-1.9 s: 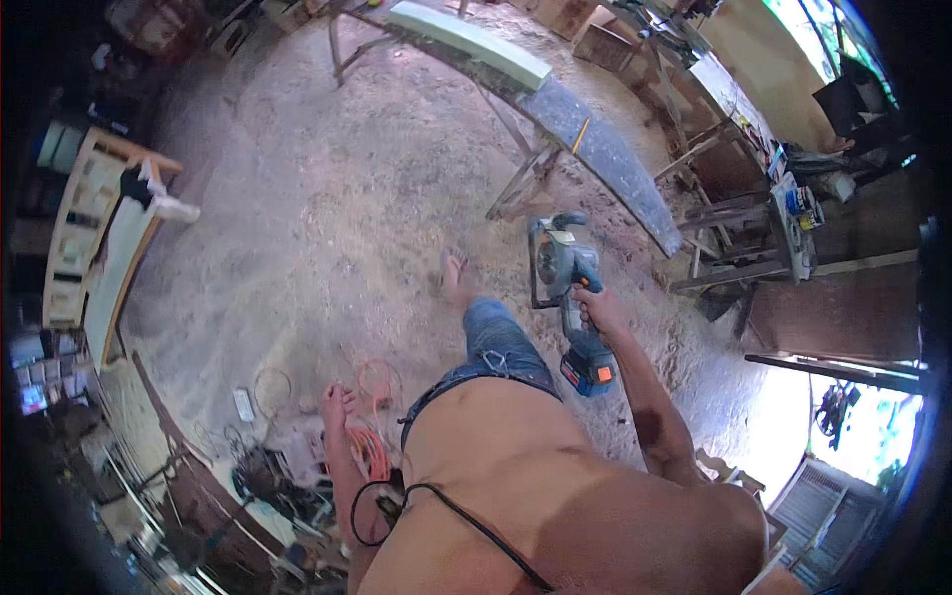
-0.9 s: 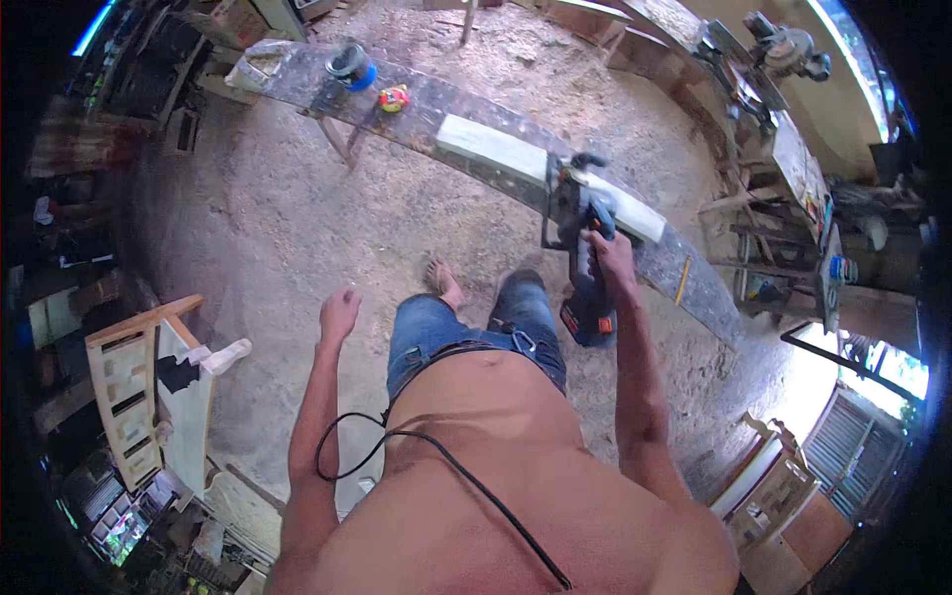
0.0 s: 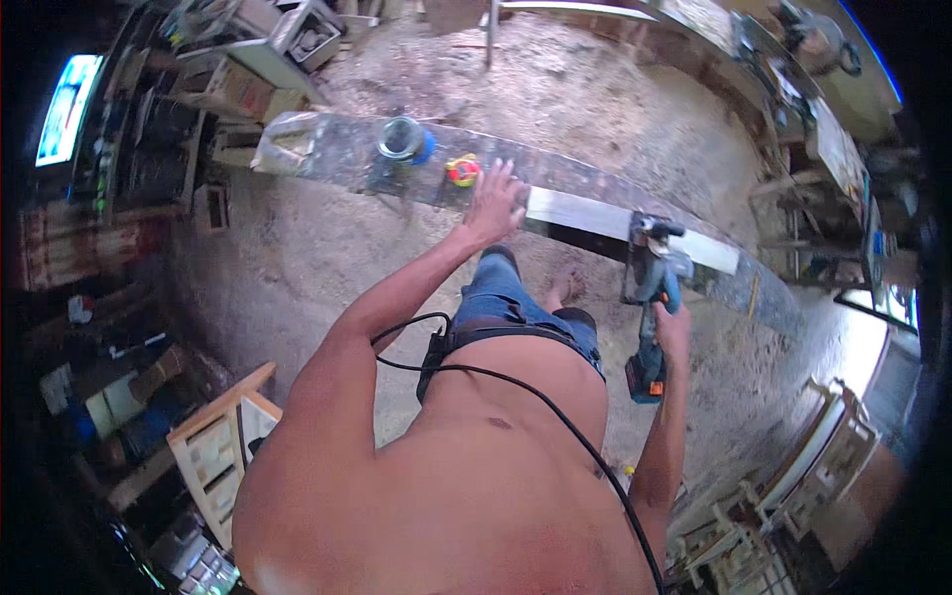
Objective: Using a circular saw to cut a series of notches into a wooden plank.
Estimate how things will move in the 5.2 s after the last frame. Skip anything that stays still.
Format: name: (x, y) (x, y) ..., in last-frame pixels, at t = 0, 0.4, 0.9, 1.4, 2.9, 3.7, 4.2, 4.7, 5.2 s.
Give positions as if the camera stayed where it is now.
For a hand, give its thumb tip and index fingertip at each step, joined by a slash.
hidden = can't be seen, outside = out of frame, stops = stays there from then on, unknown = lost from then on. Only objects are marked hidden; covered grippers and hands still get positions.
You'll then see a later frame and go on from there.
cordless circular saw: (654, 290) (644, 286) (640, 283) (646, 274) (622, 290) (614, 291) (621, 302) (617, 284) (624, 281)
left hand: (517, 206)/(513, 178) (414, 148)/(383, 112) (471, 166)/(458, 137) (586, 293)/(581, 286) (650, 269)/(644, 256) (635, 269)/(636, 259) (638, 272)/(636, 265) (652, 237)/(636, 227) (663, 246)/(658, 232)
right hand: (655, 302)/(655, 302) (644, 296)/(645, 309) (638, 290)/(639, 302) (637, 290)/(640, 290) (622, 281)/(640, 269) (619, 299)/(635, 279) (608, 283)/(613, 280) (584, 263)/(600, 235) (590, 263)/(604, 235)

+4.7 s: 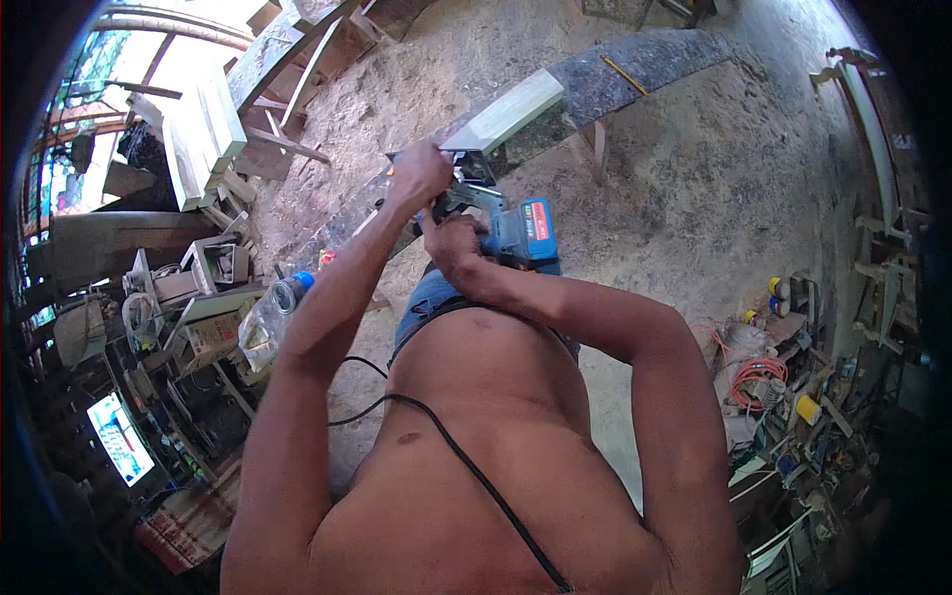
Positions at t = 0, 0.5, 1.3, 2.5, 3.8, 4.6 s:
left hand: (450, 160)/(438, 167) (450, 159)/(442, 153) (469, 133)/(455, 123) (498, 168)/(479, 162) (482, 187)/(493, 185) (502, 184)/(500, 180)
right hand: (439, 231)/(428, 200) (441, 227)/(430, 198) (447, 222)/(442, 193) (442, 218)/(441, 186) (466, 217)/(473, 203) (464, 226)/(477, 213)

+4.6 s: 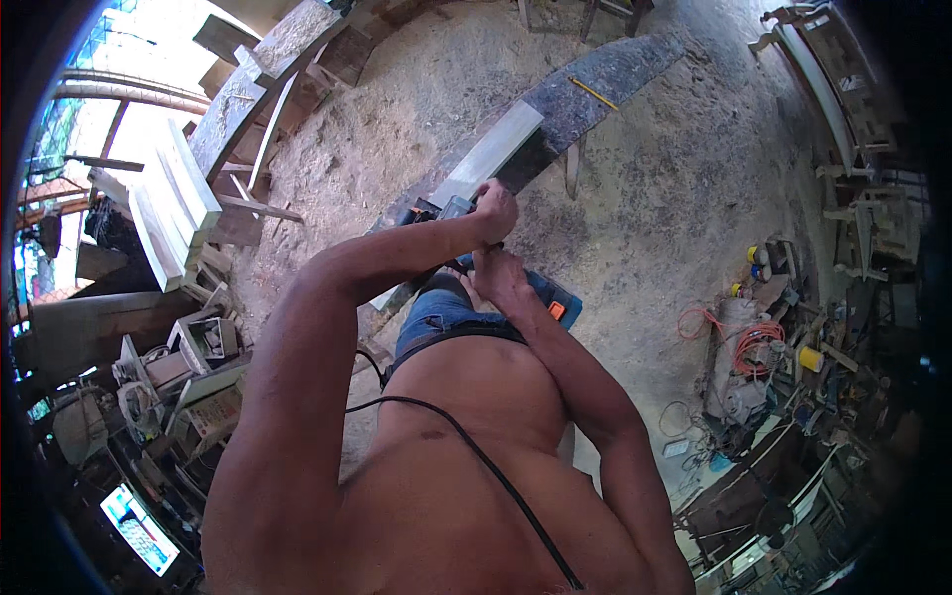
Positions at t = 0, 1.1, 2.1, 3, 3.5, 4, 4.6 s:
cordless circular saw: (483, 256) (500, 228) (437, 149) (426, 150) (422, 165) stops
left hand: (494, 221)/(490, 216) (391, 281)/(356, 251) (399, 269)/(377, 256) (398, 298)/(378, 285) (396, 294)/(376, 280) stops
right hand: (470, 270)/(479, 254) (506, 227)/(506, 219) (440, 138)/(447, 138) (423, 122)/(430, 107) (419, 137)/(417, 129) (408, 134)/(410, 128) (417, 137)/(415, 128)

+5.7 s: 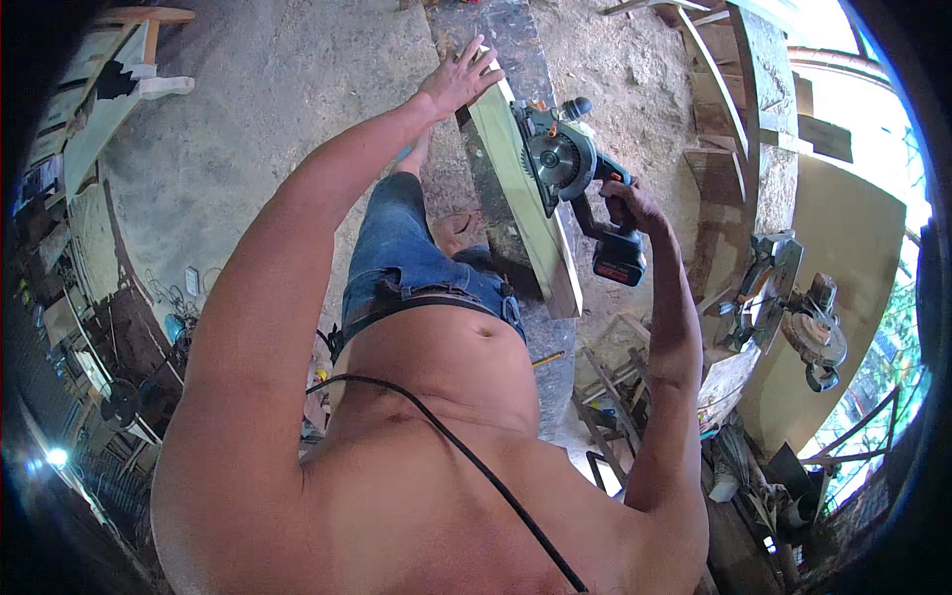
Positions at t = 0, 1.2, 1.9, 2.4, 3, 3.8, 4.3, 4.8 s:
cordless circular saw: (576, 174) (496, 292) (448, 236) (445, 234) (450, 230) (470, 223) (482, 221) (492, 221)
pale wooden plank: (527, 186) (499, 205) (513, 195) (510, 194) stops
left hand: (469, 78)/(502, 67) (440, 101)/(489, 101) (471, 103)/(513, 95) (474, 108)/(512, 98) stops
right hand: (602, 189)/(610, 192) (474, 310)/(467, 318) (450, 231)/(469, 246) (451, 234)/(466, 249) (458, 226)/(469, 241) (478, 222)/(489, 236) (489, 221)/(500, 237) (500, 219)/(506, 234)

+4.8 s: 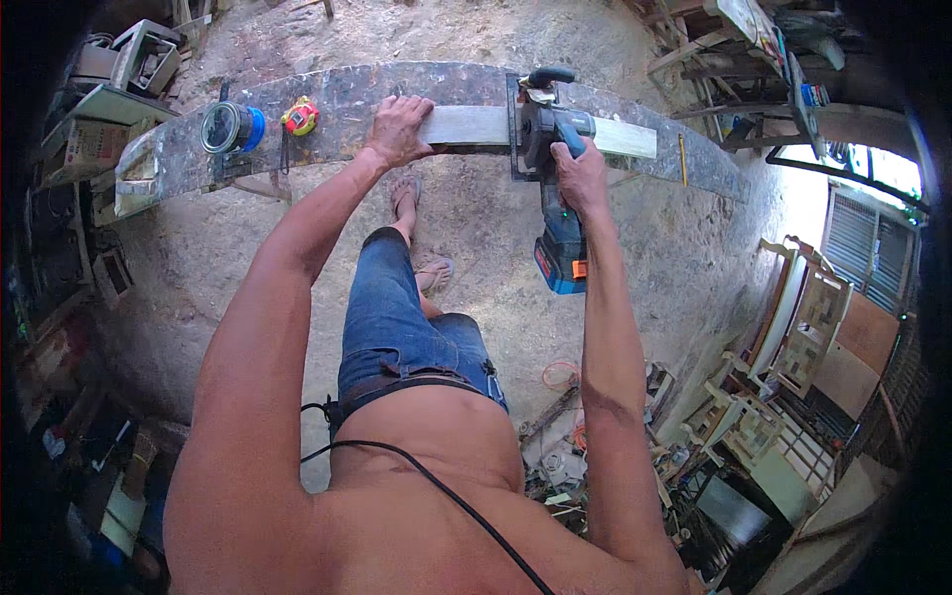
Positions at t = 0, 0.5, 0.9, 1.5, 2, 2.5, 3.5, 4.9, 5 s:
cordless circular saw: (552, 152) (554, 137) (630, 203) (593, 276) (564, 199) (542, 189) (544, 160) (634, 203) (632, 236)
pale wooden plank: (521, 126) (521, 127) (513, 114) (528, 109) (503, 123) (501, 122) (498, 122) (506, 107) (510, 105)
left hand: (437, 145)/(431, 107) (436, 145)/(434, 108) (434, 121)/(426, 90) (440, 120)/(437, 92) (420, 133)/(421, 92) (441, 138)/(435, 99) (440, 139)/(434, 101) (443, 113)/(433, 90) (449, 111)/(438, 93)
right hand: (553, 143)/(566, 144) (557, 122)/(569, 124) (647, 204)/(645, 209) (606, 278)/(604, 276) (565, 194)/(570, 189) (543, 182)/(560, 173) (547, 148)/(562, 143) (644, 228)/(649, 221) (641, 255)/(647, 246)

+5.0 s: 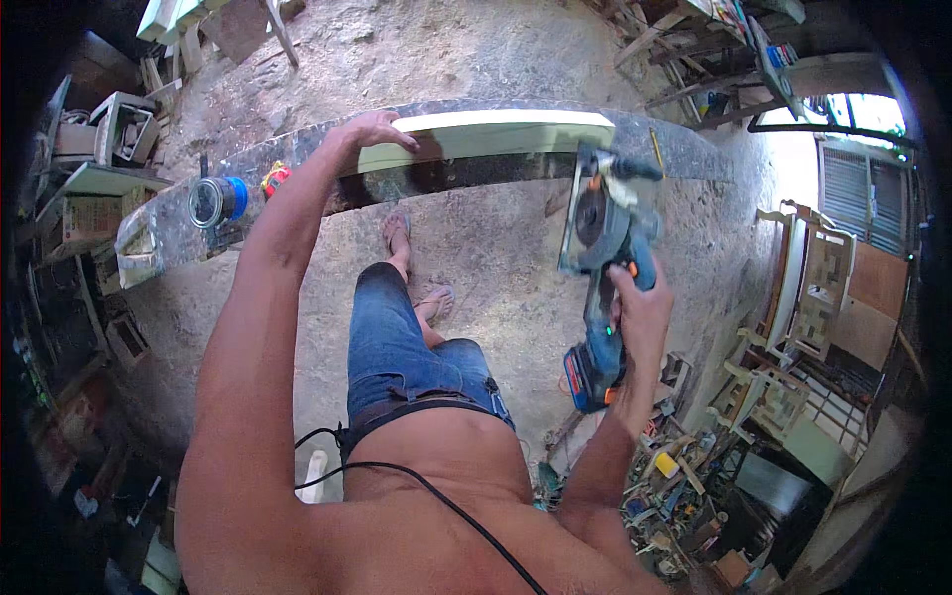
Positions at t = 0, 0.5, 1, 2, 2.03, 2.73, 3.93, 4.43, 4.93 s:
cordless circular saw: (607, 250) (578, 305) (543, 208) (532, 187) (531, 186) (529, 164) (576, 342) (564, 288) (558, 310)
pale wooden plank: (476, 134) (483, 131) (472, 152) (470, 153) (469, 153) (469, 154) (485, 127) (488, 127) (490, 133)
left hand: (417, 151)/(405, 133) (415, 151)/(403, 132) (415, 179)/(400, 143) (412, 182)/(403, 142) (412, 182)/(403, 142) (412, 186)/(403, 145) (415, 146)/(409, 132) (414, 137)/(411, 134) (433, 143)/(423, 136)
right hand: (617, 268)/(624, 257) (585, 315)/(593, 298) (545, 196)/(555, 188) (536, 178)/(547, 171) (535, 176)/(547, 169) (531, 149)/(544, 147) (582, 353)/(590, 337) (569, 306)/(582, 281) (560, 325)/(568, 305)

